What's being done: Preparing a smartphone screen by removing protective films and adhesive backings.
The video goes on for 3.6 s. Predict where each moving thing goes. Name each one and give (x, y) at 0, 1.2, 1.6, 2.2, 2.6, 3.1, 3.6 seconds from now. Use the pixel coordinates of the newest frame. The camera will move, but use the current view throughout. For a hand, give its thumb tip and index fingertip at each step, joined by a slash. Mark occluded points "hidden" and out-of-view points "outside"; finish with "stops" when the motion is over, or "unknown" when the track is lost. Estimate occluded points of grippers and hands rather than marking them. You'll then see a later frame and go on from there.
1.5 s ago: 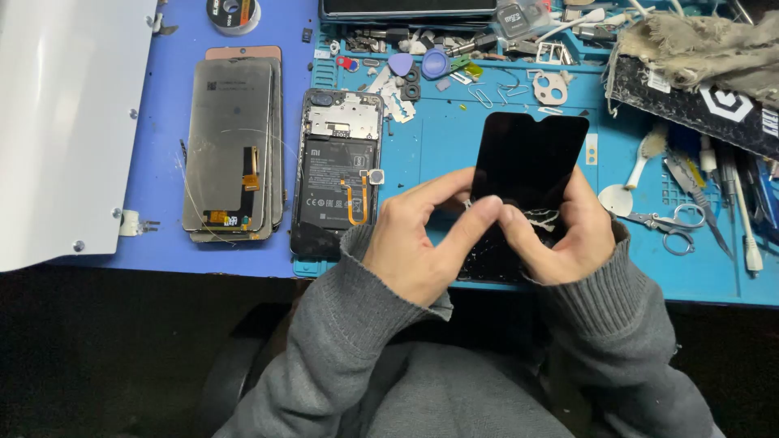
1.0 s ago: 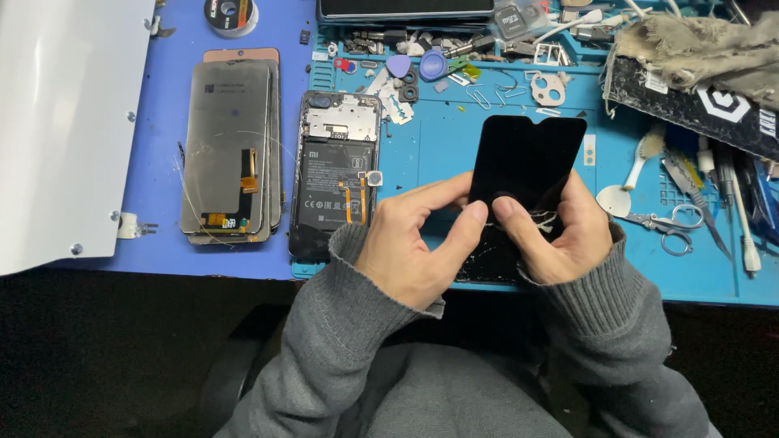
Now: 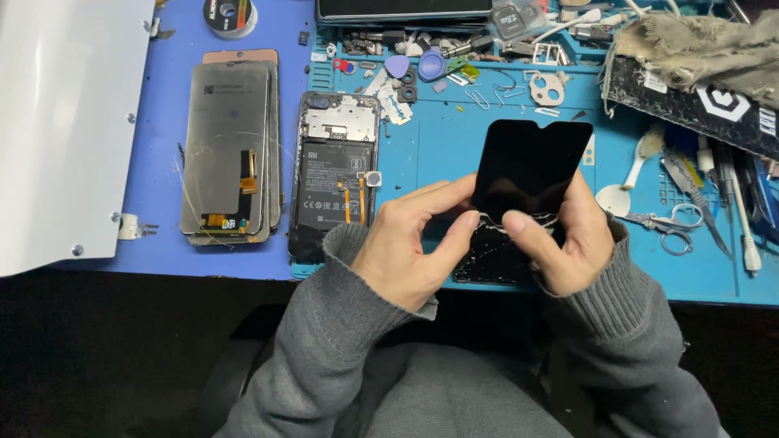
black notched phone display panel: (521, 198) (515, 196) (519, 202) (511, 210) stops
left hand: (472, 214)/(490, 172) (481, 215)/(494, 177) (496, 204)/(497, 191) (500, 204)/(501, 183) (494, 211)/(491, 172) (498, 214)/(492, 168) (497, 212)/(495, 164)
right hand: (514, 214)/(521, 159) (521, 212)/(526, 166) (513, 228)/(523, 161) (565, 195)/(549, 168) (596, 192)/(603, 188) (555, 207)/(560, 158) (552, 209)/(545, 180)

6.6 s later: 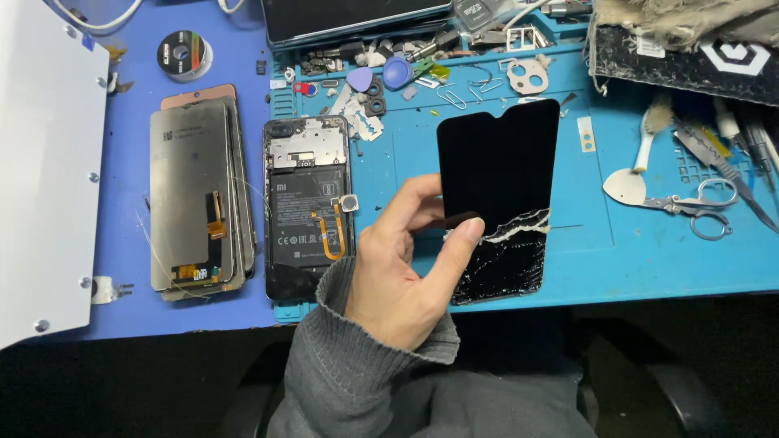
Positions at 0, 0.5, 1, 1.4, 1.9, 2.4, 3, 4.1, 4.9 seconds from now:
left hand: (475, 224)/(466, 188) (479, 226)/(469, 190) (467, 228)/(465, 188) (467, 228)/(467, 190) (511, 229)/(461, 190) (516, 234)/(470, 176) (520, 232)/(470, 171) (530, 234)/(484, 178) (511, 218)/(489, 179)

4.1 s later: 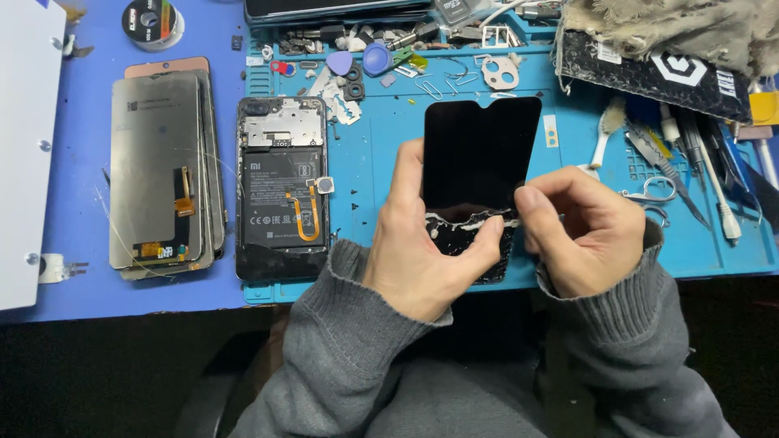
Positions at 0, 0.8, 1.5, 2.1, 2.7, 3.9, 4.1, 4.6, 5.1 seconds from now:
left hand: (501, 215)/(460, 162) (483, 200)/(465, 163) (476, 213)/(461, 179) (477, 215)/(459, 175) (491, 215)/(461, 181) (499, 217)/(461, 165) (499, 218)/(459, 157) (483, 223)/(456, 162) (477, 220)/(453, 165)
right hand: (522, 195)/(520, 206) (509, 218)/(515, 205) (517, 202)/(512, 210) (523, 196)/(514, 212) (529, 194)/(515, 213) (529, 205)/(516, 222) (514, 211)/(516, 219) (507, 207)/(516, 224) (512, 204)/(511, 223)

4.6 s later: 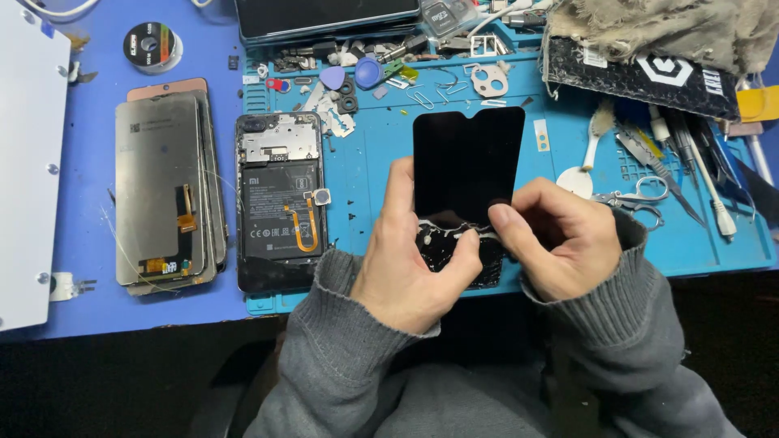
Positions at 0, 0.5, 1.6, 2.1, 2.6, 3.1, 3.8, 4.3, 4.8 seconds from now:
left hand: (475, 230)/(447, 171) (469, 227)/(444, 174) (473, 231)/(435, 165) (465, 231)/(433, 169) (471, 228)/(444, 189) (466, 227)/(441, 197) (475, 234)/(440, 186) (477, 232)/(437, 183) (475, 227)/(424, 157)
right hand: (500, 212)/(510, 229) (506, 210)/(506, 228) (508, 209)/(503, 225) (515, 211)/(503, 222) (519, 218)/(502, 220) (506, 223)/(499, 217) (508, 214)/(502, 231) (513, 230)/(494, 220) (497, 243)/(493, 223)

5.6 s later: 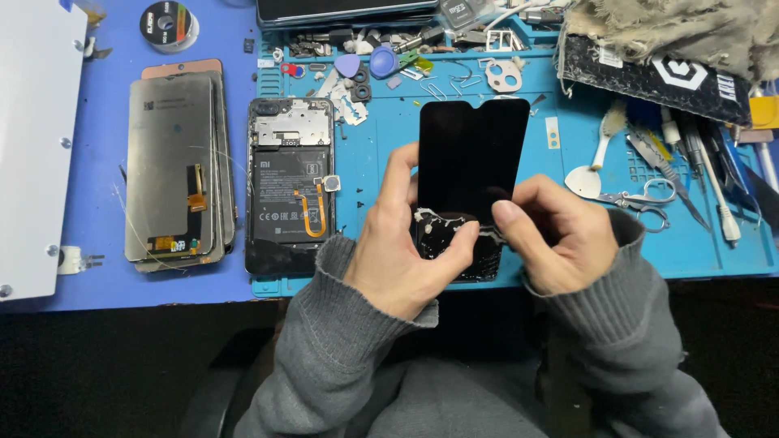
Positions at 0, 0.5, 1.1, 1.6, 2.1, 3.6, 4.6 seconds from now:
left hand: (470, 226)/(444, 165) (455, 220)/(445, 183) (444, 218)/(447, 181) (443, 220)/(441, 181) (435, 214)/(439, 188) (397, 205)/(430, 172) (412, 233)/(423, 188)
right hand: (498, 211)/(503, 223) (504, 222)/(489, 212) (493, 228)/(483, 178) (479, 234)/(481, 162) (486, 237)/(482, 165) (465, 227)/(475, 161) (457, 219)/(467, 179)

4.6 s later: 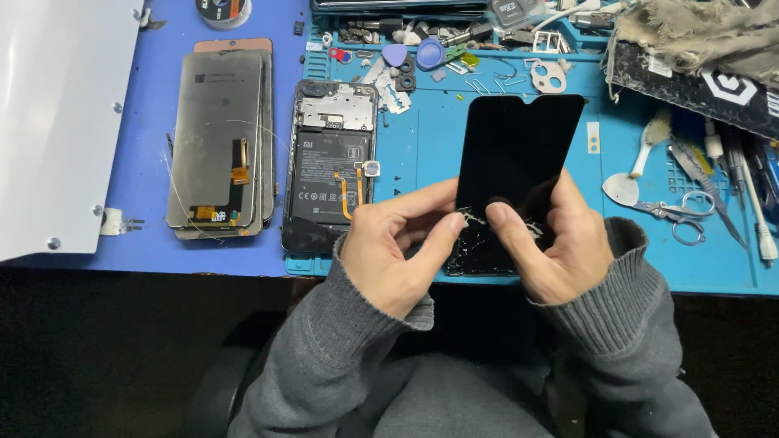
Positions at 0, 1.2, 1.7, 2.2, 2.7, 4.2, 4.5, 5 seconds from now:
left hand: (459, 219)/(471, 176) (465, 218)/(485, 180) (464, 219)/(483, 189) (468, 216)/(484, 186) (475, 218)/(483, 189) (473, 204)/(479, 176) (462, 209)/(471, 167) (465, 208)/(473, 180)
right hand: (499, 212)/(510, 174) (490, 215)/(517, 177) (488, 213)/(517, 173) (506, 220)/(523, 158) (511, 231)/(526, 163) (500, 230)/(526, 165) (500, 219)/(522, 163) (511, 232)/(531, 156)

